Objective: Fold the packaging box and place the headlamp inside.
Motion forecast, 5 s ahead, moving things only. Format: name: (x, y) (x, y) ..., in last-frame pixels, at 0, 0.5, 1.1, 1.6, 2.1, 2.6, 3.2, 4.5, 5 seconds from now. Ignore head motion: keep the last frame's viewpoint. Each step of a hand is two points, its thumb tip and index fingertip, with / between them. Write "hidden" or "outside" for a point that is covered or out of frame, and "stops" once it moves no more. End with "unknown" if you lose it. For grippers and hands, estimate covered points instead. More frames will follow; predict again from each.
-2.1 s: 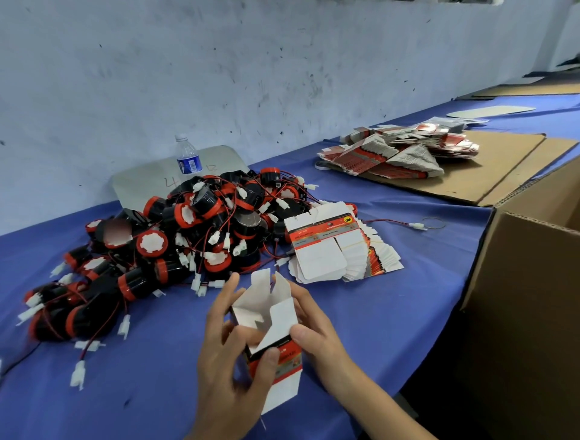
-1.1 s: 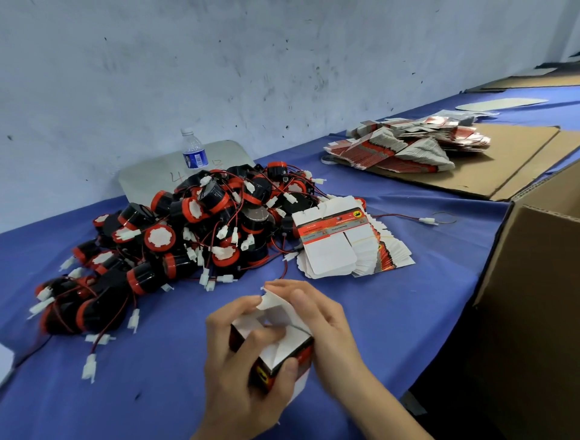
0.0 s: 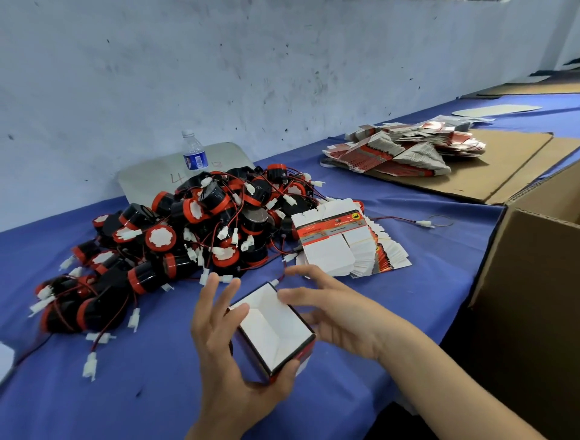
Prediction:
red and white packaging box: (274, 334) (280, 307) (278, 314) (260, 307) (261, 307) (256, 313) (253, 310) (257, 308) (263, 306)
black and red headlamp: hidden hidden hidden (276, 208) (320, 159) (256, 301) (255, 312) (257, 309) (262, 307)
left hand: (296, 346)/(253, 295) (286, 321)/(247, 272) (286, 340)/(256, 304) (284, 321)/(252, 308) (279, 324)/(242, 298) (280, 326)/(251, 305) (278, 324)/(246, 303) (279, 324)/(248, 307) (279, 325)/(251, 305)
right hand: (272, 303)/(272, 274) (290, 315)/(222, 295) (248, 259)/(261, 233) (260, 200)/(277, 193) (321, 139)/(322, 145) (248, 315)/(254, 286) (261, 294)/(263, 302) (275, 289)/(271, 282) (272, 285)/(277, 253)

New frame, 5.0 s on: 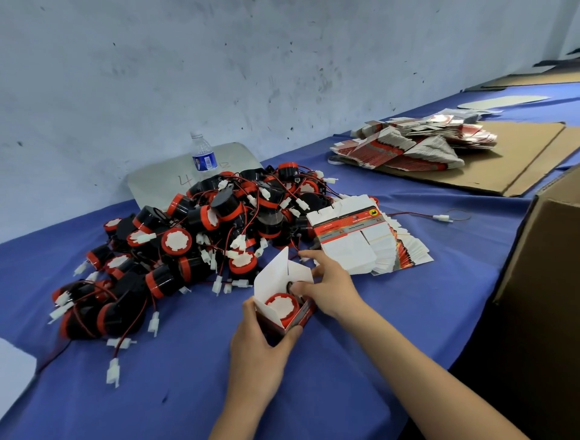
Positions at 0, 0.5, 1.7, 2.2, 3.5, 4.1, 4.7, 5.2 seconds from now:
red and white packaging box: (285, 307) (279, 306) (287, 309) (299, 315) (297, 316) (300, 315) (445, 208) hidden
left hand: (303, 325)/(274, 305) (300, 323)/(273, 301) (278, 312)/(283, 306) (302, 328)/(307, 319) (275, 319)/(286, 302) (278, 315)/(286, 319) (270, 318)/(277, 300) (271, 325)/(285, 319)
right hand: (293, 284)/(296, 251) (286, 289)/(293, 280) (294, 293)/(283, 269) (285, 273)/(284, 280) (308, 322)/(288, 307) (305, 323)/(289, 307) (478, 220)/(453, 217) (362, 252)/(370, 211)

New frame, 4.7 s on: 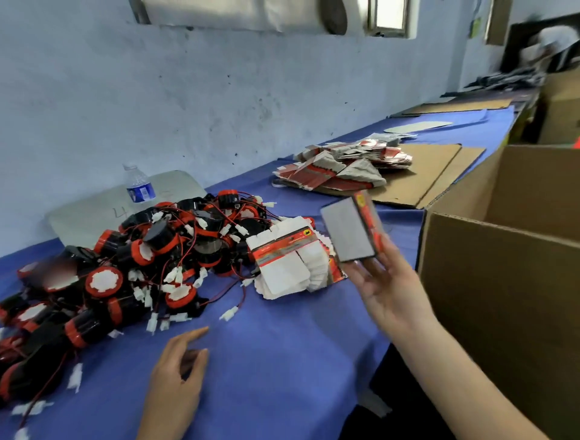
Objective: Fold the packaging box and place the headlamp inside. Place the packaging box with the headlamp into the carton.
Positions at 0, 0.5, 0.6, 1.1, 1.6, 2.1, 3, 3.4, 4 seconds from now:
red and white packaging box: (283, 252) (283, 252) (278, 251) (279, 242) (232, 264) (241, 296) (247, 317) (254, 323) (261, 323)
left hand: (209, 350)/(213, 330) (210, 357)/(223, 348) (211, 357)/(224, 349) (209, 356)/(223, 351) (214, 309)/(159, 287) (246, 322)/(180, 297) (271, 321)/(210, 282) (264, 334)/(205, 305) (276, 338)/(237, 299)
right hand: (377, 236)/(361, 234) (292, 272)/(299, 233) (272, 292)/(285, 240) (253, 253)/(279, 233) (268, 262)/(254, 240) (272, 275)/(256, 277) (245, 316)/(230, 282) (249, 311)/(252, 317) (247, 316)/(232, 301)

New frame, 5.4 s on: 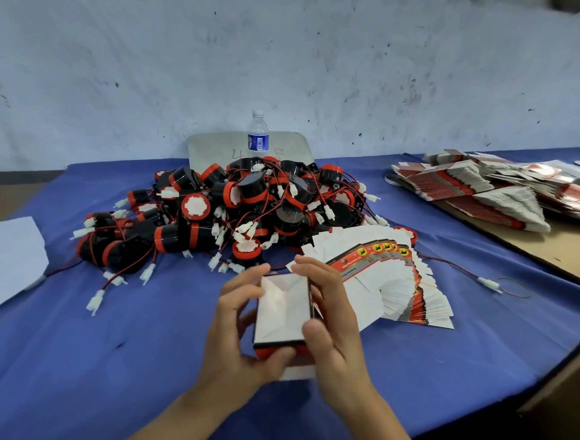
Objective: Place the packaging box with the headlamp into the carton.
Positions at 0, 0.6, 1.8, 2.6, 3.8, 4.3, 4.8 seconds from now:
red and white packaging box: (285, 325) (314, 349) (266, 336) (264, 327) (273, 327) stops
black and red headlamp: (290, 220) (290, 220) (286, 116) (298, 273) (257, 322) (260, 322) (262, 322)
left hand: (297, 337)/(266, 286) (284, 232)/(303, 199) (279, 137)/(272, 111) (252, 338)/(233, 257) (272, 339)/(269, 294) (271, 337)/(277, 288) (272, 335)/(279, 292)
right hand: (292, 307)/(289, 269) (295, 298)/(300, 333) (382, 236)/(392, 202) (296, 307)/(286, 249) (309, 279)/(289, 238) (290, 286)/(291, 263) (288, 327)/(281, 306)

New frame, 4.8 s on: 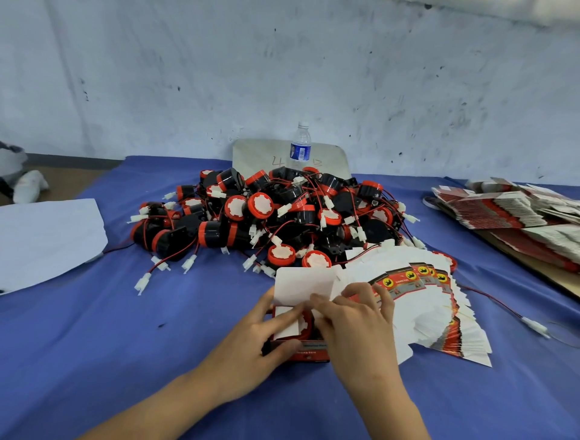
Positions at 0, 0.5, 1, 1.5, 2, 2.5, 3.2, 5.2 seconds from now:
left hand: (304, 340)/(313, 299) (296, 337)/(297, 325) (296, 332)/(297, 322) (293, 326)/(276, 329) (284, 323)/(288, 319) (298, 337)/(297, 323) (301, 343)/(305, 329) unknown
right hand: (317, 335)/(313, 313) (327, 308)/(315, 288) (300, 313)/(304, 321) (299, 316)/(297, 304) (300, 329)/(296, 312) (311, 340)/(295, 309) (309, 349)/(304, 335) unknown

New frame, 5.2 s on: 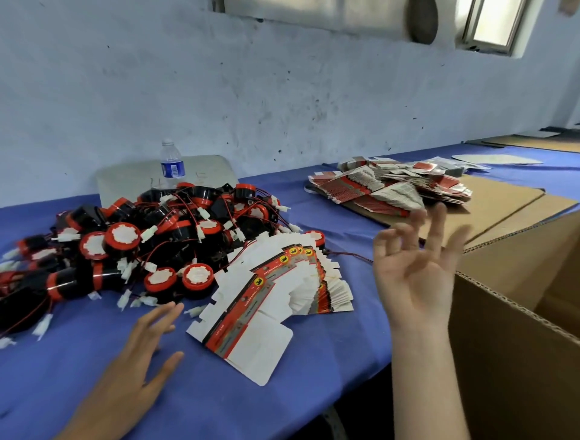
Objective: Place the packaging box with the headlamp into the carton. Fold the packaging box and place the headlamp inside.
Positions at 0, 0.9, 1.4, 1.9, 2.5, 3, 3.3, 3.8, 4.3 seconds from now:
red and white packaging box: (237, 318) (224, 318) (219, 301) (196, 318) (198, 329) (191, 334) (179, 341) (181, 342) (193, 342)

